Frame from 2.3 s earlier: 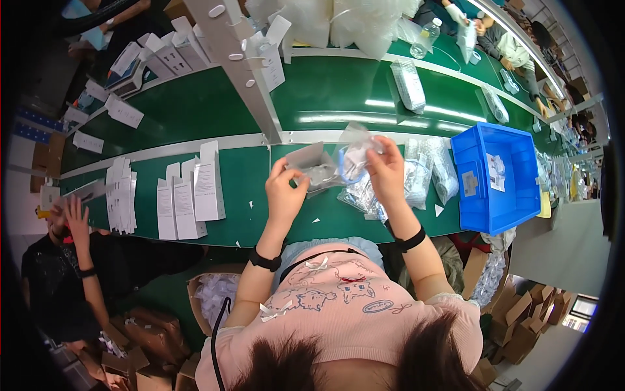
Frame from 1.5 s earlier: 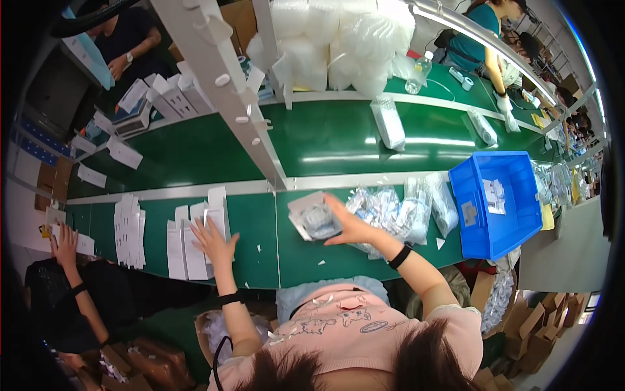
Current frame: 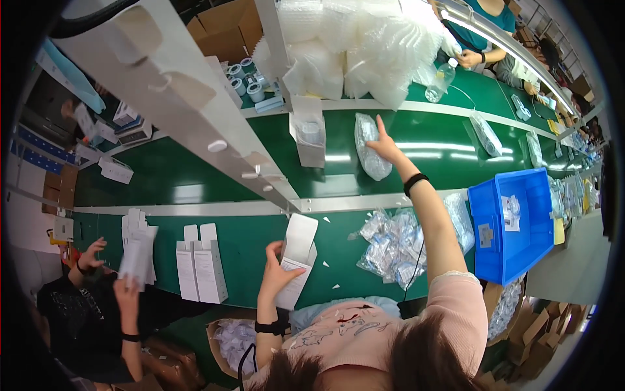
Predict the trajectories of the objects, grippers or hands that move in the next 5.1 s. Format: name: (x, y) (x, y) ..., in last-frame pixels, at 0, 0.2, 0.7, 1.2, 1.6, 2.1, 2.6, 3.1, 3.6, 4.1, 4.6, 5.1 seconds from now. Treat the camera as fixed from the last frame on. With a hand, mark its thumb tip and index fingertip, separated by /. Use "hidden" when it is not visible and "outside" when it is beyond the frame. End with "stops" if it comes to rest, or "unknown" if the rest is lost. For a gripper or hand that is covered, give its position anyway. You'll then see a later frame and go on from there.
white carton: (296, 260) (316, 249) (335, 229) (336, 244) (331, 264) (332, 260) (329, 260) (329, 253) (327, 254) (359, 127) (290, 150) (290, 150)
white carton: (209, 267) (209, 267) (209, 267) (209, 267) (209, 267) (209, 267) (209, 267) (209, 267) (232, 261) (315, 265) (331, 240) (342, 218)
bubble-wrapped product: (371, 147) (391, 169) (379, 251) (355, 285) (340, 307) (335, 296) hidden hidden hidden hidden hidden hidden
bubble-wrapped product: (485, 135) (485, 135) (485, 135) (485, 135) (485, 135) (485, 135) (485, 135) (485, 135) (485, 135) (485, 135) (410, 130) (417, 169)
clear packet with blue cable: hidden hidden hidden hidden (427, 247) (414, 273) (328, 302) (328, 276) (332, 268) (363, 126) (342, 128) (342, 128)
left hand: (304, 268)/(285, 244) (319, 268)/(304, 230) (346, 237)/(321, 218) (348, 257)/(320, 247) (337, 270)/(314, 254) (326, 255)/(318, 252) (322, 247)/(315, 246) (323, 246)/(315, 243) (246, 270)/(225, 248) (319, 266)/(300, 235) (330, 263)/(314, 219) (345, 234)/(324, 210)
right hand: (369, 150)/(378, 124) (398, 161)/(410, 131) (396, 218)/(397, 196) (354, 258)/(348, 244) (425, 232)/(430, 221) (416, 235)/(424, 230) (347, 268)/(343, 267) (340, 276)/(335, 262) (337, 270)/(339, 224) (355, 150)/(369, 109) (404, 141)/(405, 117) (427, 161)/(430, 142)

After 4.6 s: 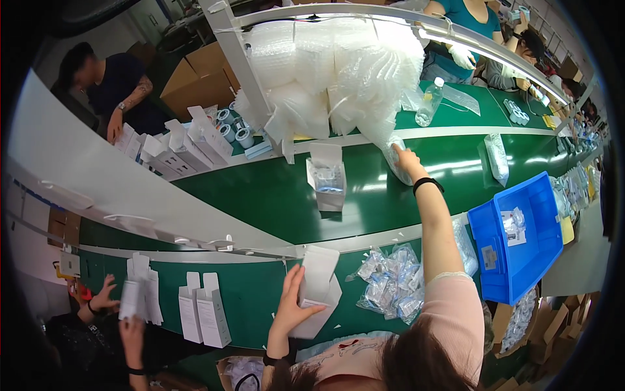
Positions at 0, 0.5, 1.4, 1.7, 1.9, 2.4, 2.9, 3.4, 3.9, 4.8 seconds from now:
white carton: (317, 291) (327, 263) (310, 292) (307, 300) (307, 295) (309, 289) (307, 285) (303, 278) (364, 174) (219, 214)
white carton: (213, 313) (213, 313) (213, 313) (213, 313) (213, 313) (213, 313) (213, 313) (229, 310) (305, 316) (332, 274)
bubble-wrapped product: (398, 159) (400, 224) (312, 338) (304, 347) hidden hidden hidden hidden hidden hidden
bubble-wrapped product: (433, 256) (433, 256) (433, 256) (433, 256) (433, 256) (433, 256) (433, 256) (433, 256) (433, 256) (395, 261)
clear packet with blue cable: hidden hidden (368, 258) (363, 261) (332, 301) (308, 313) (308, 302) (305, 287) (365, 175) (320, 263)
left hand: (325, 307)/(305, 267) (338, 278)/(314, 258) (323, 307)/(291, 291) (315, 308)/(303, 299) (305, 297)/(298, 292) (298, 288)/(292, 288) (296, 286)/(293, 286) (242, 319)/(218, 303) (310, 318)/(292, 287) (348, 296)/(316, 278)
right hand: (394, 170)/(393, 145) (411, 200)/(415, 176) (383, 247)/(386, 238) (375, 256)/(380, 249) (350, 291)/(355, 280) (321, 308)/(316, 309) (322, 312)/(311, 300) (316, 303)/(313, 256) (356, 185)/(383, 150) (407, 261)/(427, 236)

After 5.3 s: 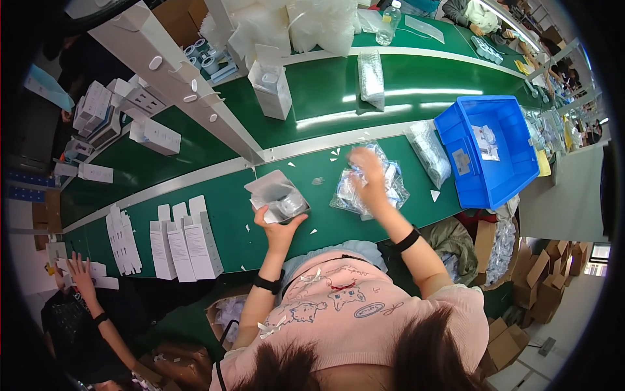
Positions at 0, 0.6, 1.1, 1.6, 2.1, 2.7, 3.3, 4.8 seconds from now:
white carton: (279, 198) (283, 202) (279, 199) (281, 199) (279, 200) (283, 201) (336, 55) (238, 80)
white carton: (202, 243) (202, 243) (202, 243) (202, 243) (202, 243) (202, 243) (272, 211) (295, 169)
bubble-wrapped product: (371, 80) (371, 80) (371, 80) (371, 80) (371, 80) (371, 80) (371, 80) (331, 142)
clear packet with blue cable: hidden (380, 154) (287, 208) (286, 205) (283, 206) (287, 202) (338, 49) (274, 63)
left hand: (302, 214)/(263, 207) (283, 207)/(274, 208) (279, 205)/(270, 200) (281, 202)/(272, 199) (279, 202)/(272, 200) (230, 219)/(202, 206) (291, 227)/(268, 199) (318, 193)/(292, 172)
right hand: (347, 180)/(350, 157) (388, 158)/(399, 140) (302, 211)/(294, 200) (299, 217)/(292, 208) (292, 216)/(294, 205) (304, 220)/(304, 182) (332, 70)/(349, 51) (343, 142)/(369, 126)

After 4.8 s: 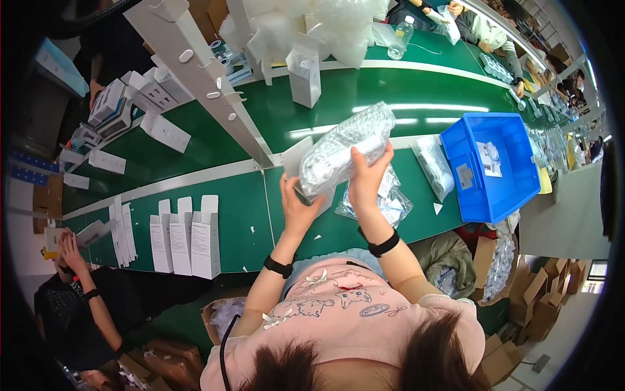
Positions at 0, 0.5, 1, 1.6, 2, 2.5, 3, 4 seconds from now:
white carton: (306, 174) (310, 204) (312, 198) (308, 196) (312, 169) (352, 72) (329, 76) (329, 76)
white carton: (205, 242) (205, 242) (205, 242) (205, 242) (206, 239) (300, 238) (308, 176) (286, 192)
bubble-wrapped product: (347, 149) (315, 209) (315, 207) hidden hidden hidden hidden hidden
bubble-wrapped product: (434, 167) (434, 167) (434, 167) (434, 167) (434, 167) (434, 167) (421, 165) hidden
clear packet with blue cable: hidden hidden (388, 177) (311, 205) (316, 170) (353, 67) (329, 68) (329, 68)
left hand: (325, 199)/(301, 177) (320, 223)/(290, 207) (310, 208)/(304, 206) (299, 199)/(294, 194) (216, 246)/(204, 222) (298, 244)/(288, 210) (307, 201)/(287, 165) (305, 210)/(274, 206)
right hand: (354, 151)/(379, 137) (358, 178)/(364, 161) (390, 167)/(399, 158) (323, 222)/(311, 207) (318, 196)/(319, 151) (348, 96)/(368, 68) (416, 155)/(428, 134) (336, 188)/(340, 166)

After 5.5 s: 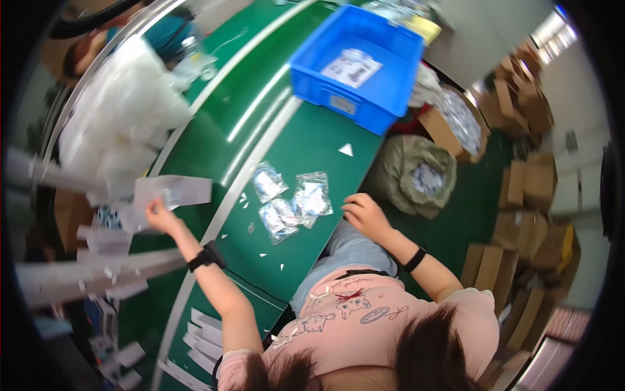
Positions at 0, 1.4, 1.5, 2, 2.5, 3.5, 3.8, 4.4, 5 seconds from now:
bunch of clear accessory packets: hidden (411, 199) (414, 202) (419, 191) (438, 174) (468, 154) (455, 124) (307, 135) (312, 148)
left hand: (158, 197)/(155, 201) (402, 180)/(395, 173) (408, 181)/(400, 177) (419, 173)/(412, 171) (437, 172)/(432, 169) (473, 160)/(465, 153) (464, 139)/(446, 126) (308, 139)/(289, 137) (306, 146)/(275, 144)
right hand: (349, 214)/(346, 208) (424, 184)/(426, 186) (426, 188)/(426, 191) (425, 178)/(420, 177) (445, 172)/(438, 171) (482, 158)/(471, 152) (474, 131)/(455, 121) (313, 133)/(302, 131) (311, 131)/(318, 111)

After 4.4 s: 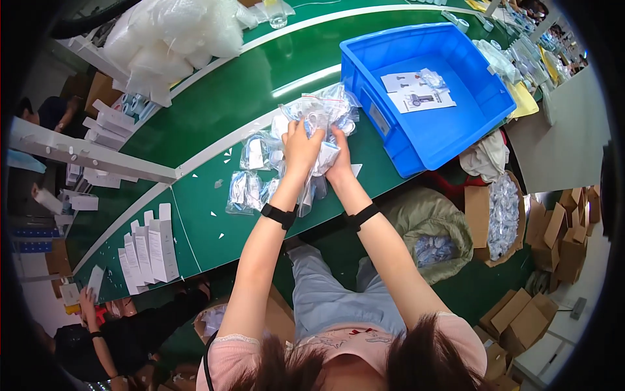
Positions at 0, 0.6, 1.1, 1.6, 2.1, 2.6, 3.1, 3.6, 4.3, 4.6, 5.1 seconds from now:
bunch of clear accessory packets: (317, 127) (317, 144) (323, 139) (328, 159) stops
bunch of clear accessory packets: hidden hidden hidden hidden hidden (408, 262) (397, 260) (422, 256) (469, 265) (511, 243) (464, 64)
clear packet with white leaflet: hidden (337, 211) (337, 211) (383, 184) hidden hidden hidden hidden hidden hidden hidden
left hand: (318, 133)/(304, 120) (314, 138)/(287, 119) (311, 141)/(287, 129) (296, 144)/(280, 130) (428, 250)/(430, 244) (416, 237)/(415, 228) unknown
right hand: (329, 129)/(324, 122) (331, 127)/(354, 112) (367, 199)/(383, 188) (383, 186)/(388, 176) (431, 251)/(433, 250) (441, 258)/(438, 257) (423, 248)/(423, 245) (438, 253)/(434, 250) (463, 289)/(463, 279) (492, 279)/(496, 259) (468, 86)/(479, 81)

